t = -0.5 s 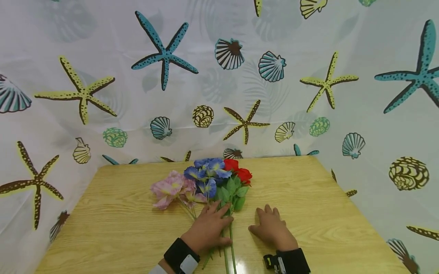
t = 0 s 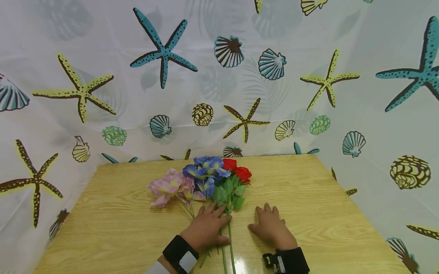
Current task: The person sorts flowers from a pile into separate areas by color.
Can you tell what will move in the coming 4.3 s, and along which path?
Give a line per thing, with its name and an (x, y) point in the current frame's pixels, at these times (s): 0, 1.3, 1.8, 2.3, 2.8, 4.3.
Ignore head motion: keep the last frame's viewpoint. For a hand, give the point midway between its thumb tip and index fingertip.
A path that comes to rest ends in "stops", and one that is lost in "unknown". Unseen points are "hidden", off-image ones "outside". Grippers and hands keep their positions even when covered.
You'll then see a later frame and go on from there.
bunch of artificial flowers: (200, 185) (176, 183) (157, 185) (141, 186) (131, 186) (128, 185)
red rose: (226, 187) (203, 185) (186, 185) (170, 185) (161, 186) (159, 186)
blue iris: (211, 171) (185, 169) (168, 169) (152, 169) (144, 169) (141, 168)
pink iris: (167, 189) (142, 187) (121, 191) (103, 194) (91, 193) (89, 192)
red rose: (237, 192) (217, 190) (200, 189) (185, 189) (177, 188) (176, 187)
left hand: (232, 224) (208, 220) (191, 220) (178, 219) (168, 219) (162, 223)

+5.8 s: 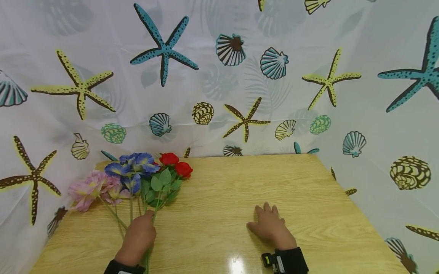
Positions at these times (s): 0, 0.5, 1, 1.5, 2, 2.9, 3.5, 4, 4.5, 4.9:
red rose: (160, 183) (167, 176) (175, 169) (186, 165) (199, 162) (216, 164) (218, 166) (219, 167) (220, 168) (222, 169)
left hand: (157, 216) (162, 211) (172, 208) (188, 208) (202, 210) (217, 215) (219, 217) (221, 218) (216, 210) (197, 207)
right hand: (252, 210) (260, 199) (264, 196) (257, 193) (244, 184) (217, 188) (217, 189) (219, 189) (221, 189) (224, 187)

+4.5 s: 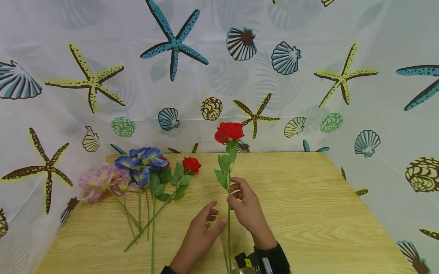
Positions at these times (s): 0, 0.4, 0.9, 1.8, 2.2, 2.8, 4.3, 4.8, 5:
red rose: (228, 164) (231, 165) (244, 167) (299, 169) (327, 169) (334, 180) (336, 187) stops
blue iris: (150, 161) (150, 161) (150, 161) (150, 161) (150, 161) (150, 161) (150, 158) (155, 154) (160, 154)
left hand: (223, 206) (204, 203) (184, 202) (159, 203) (152, 205) (146, 203) (146, 196) (153, 194) (157, 195)
right hand: (229, 185) (232, 183) (247, 182) (301, 182) (327, 181) (335, 189) (323, 186) (313, 182) (306, 181)

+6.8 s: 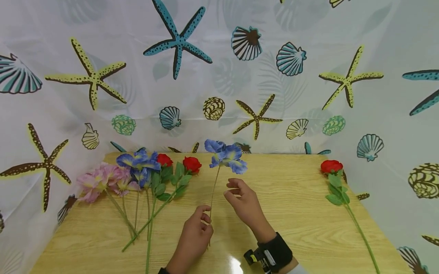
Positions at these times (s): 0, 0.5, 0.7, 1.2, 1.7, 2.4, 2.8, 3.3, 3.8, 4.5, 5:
blue iris: (222, 163) (227, 166) (228, 166) (232, 166) (241, 168) (254, 168) (268, 167) (289, 168) (311, 170) (309, 179) (309, 180)
pink iris: (95, 183) (95, 183) (95, 183) (95, 183) (95, 183) (95, 183) (95, 183) (95, 183) (95, 183) (101, 180) (104, 177)
left hand: (212, 212) (220, 216) (222, 216) (224, 219) (215, 213) (175, 202) (144, 204) (139, 208) (128, 210) (125, 221) (120, 212)
right hand: (226, 183) (222, 185) (222, 185) (225, 185) (235, 185) (248, 184) (262, 183) (286, 182) (307, 186) (312, 192) (311, 191)

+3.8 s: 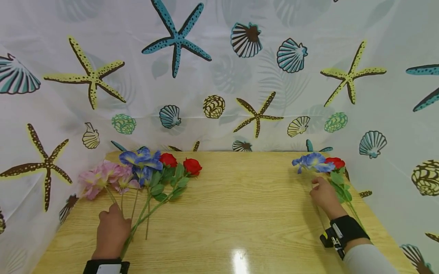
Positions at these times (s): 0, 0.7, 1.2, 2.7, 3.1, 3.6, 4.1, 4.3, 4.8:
blue iris: (312, 168) (310, 177) stops
pink iris: (97, 180) (101, 180) (104, 177) (107, 164) (118, 163) (148, 160) (173, 153) (184, 153) (217, 158)
left hand: (128, 209) (125, 220) (120, 212) (118, 199) (131, 200) (158, 199) (184, 194) (192, 195) (217, 201)
right hand: (309, 184) (314, 190) (313, 190) (313, 179) (309, 179) (299, 178) (291, 173) (282, 171) (254, 180)

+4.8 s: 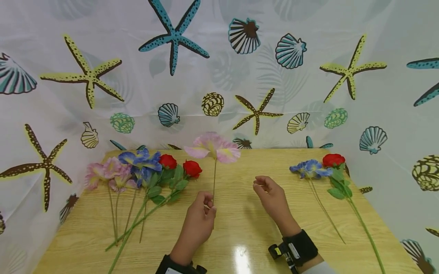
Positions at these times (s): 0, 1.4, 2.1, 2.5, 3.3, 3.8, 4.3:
pink iris: (215, 156) (255, 160) (277, 157) (286, 161) (280, 168) (277, 172) (277, 172)
left hand: (217, 199) (231, 207) (181, 199) (155, 202) (146, 215) (146, 217) (143, 218)
right hand: (253, 178) (251, 178) (273, 174) (285, 176) (285, 183) (283, 185) (286, 172)

